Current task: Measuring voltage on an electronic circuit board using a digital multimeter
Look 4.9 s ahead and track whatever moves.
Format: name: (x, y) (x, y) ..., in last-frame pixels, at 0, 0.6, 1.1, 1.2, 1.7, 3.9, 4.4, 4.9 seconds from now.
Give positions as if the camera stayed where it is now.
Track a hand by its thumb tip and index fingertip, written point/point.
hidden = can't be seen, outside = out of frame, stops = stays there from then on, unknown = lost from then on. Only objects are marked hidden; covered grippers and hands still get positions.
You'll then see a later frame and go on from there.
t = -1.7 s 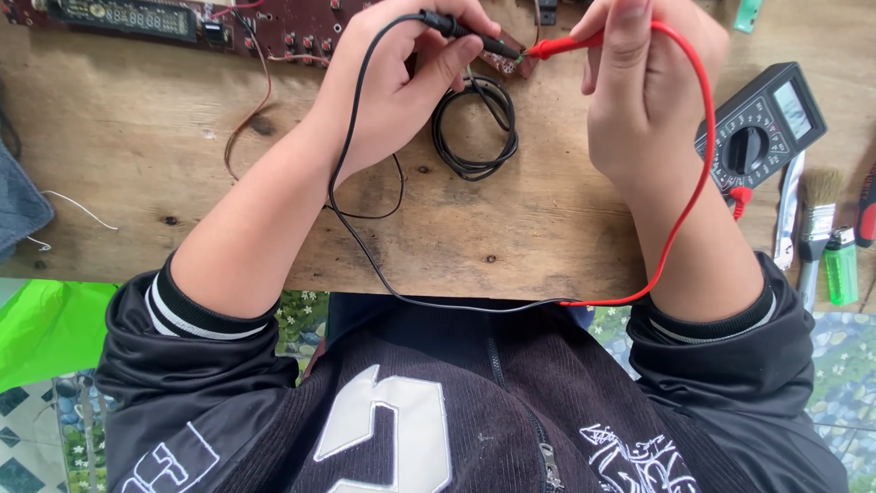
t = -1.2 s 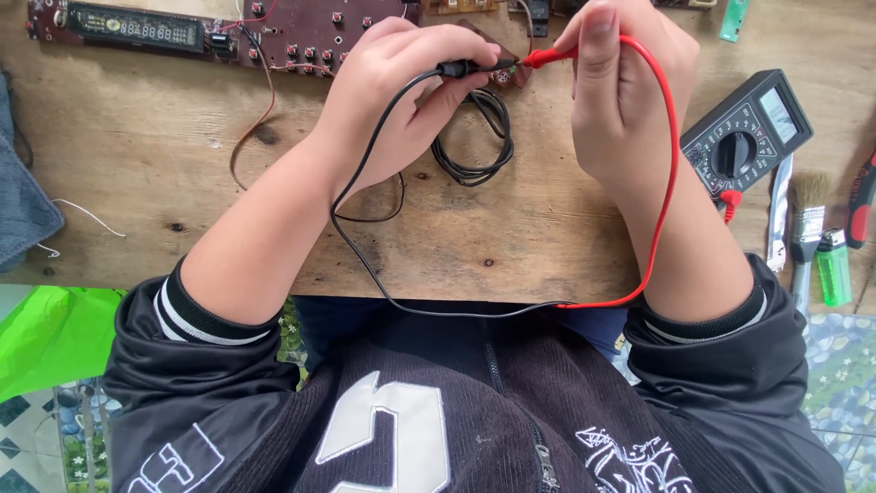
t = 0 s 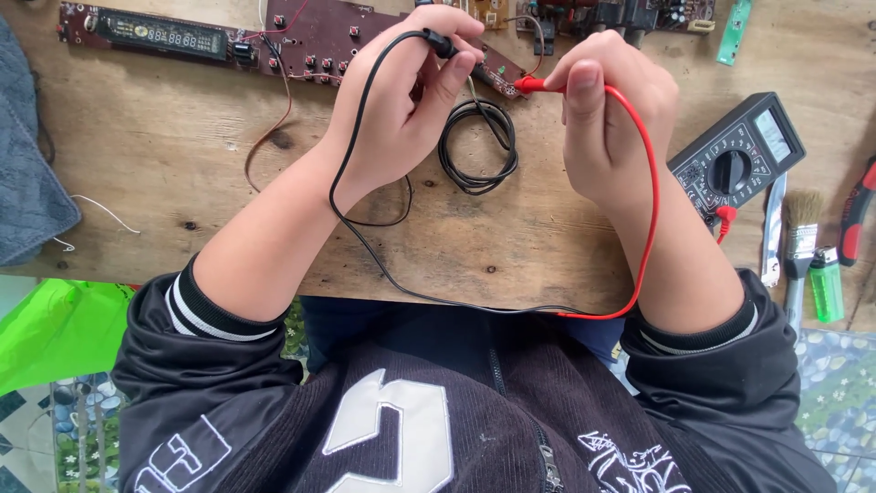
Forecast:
black multimeter probe: (449, 51) (450, 39) (447, 42) (446, 43) (448, 32) hidden hidden (449, 29)
red multimeter probe: (553, 85) (552, 92) (532, 84) (531, 83) (529, 82) (495, 47) (504, 44) (516, 46)
left hand: (469, 55)/(479, 36) (454, 34)/(469, 37) (441, 21)/(450, 28) (439, 20)/(449, 29) (441, 12)/(450, 21) unknown
right hand: (591, 67)/(553, 88) (579, 75)/(550, 92) (559, 78)/(530, 89) (558, 78)/(529, 88) (555, 82)/(527, 88) (531, 77)/(507, 61) (534, 68)/(515, 59) (541, 70)/(526, 59)

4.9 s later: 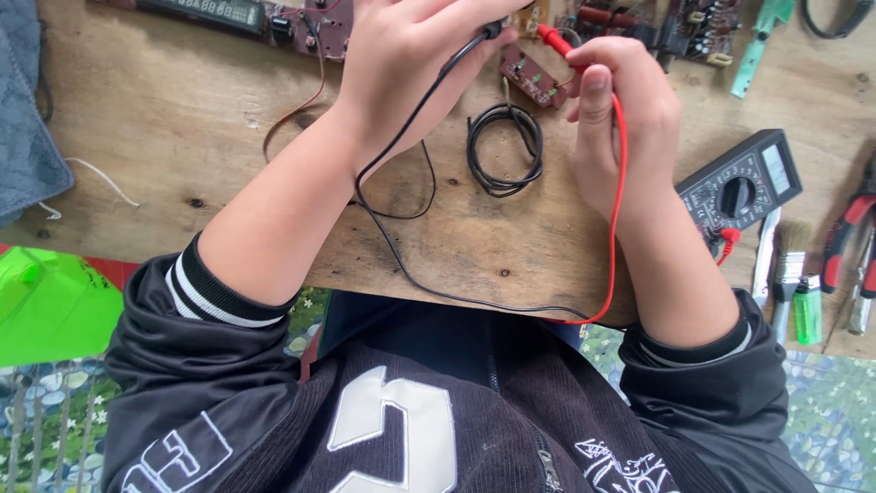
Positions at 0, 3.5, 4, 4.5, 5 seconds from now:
red multimeter probe: (565, 49) (565, 52) (583, 59) (562, 55) (574, 56)
left hand: (472, 17)/outside (493, 20)/(457, 48) (495, 26)/(476, 37) (485, 10)/(502, 2) (494, 20)/(506, 21)
right hand: (593, 73)/(567, 64) (605, 67)/(577, 58) (563, 62)/(565, 48) (549, 68)/(559, 41) (555, 65)/(560, 35)

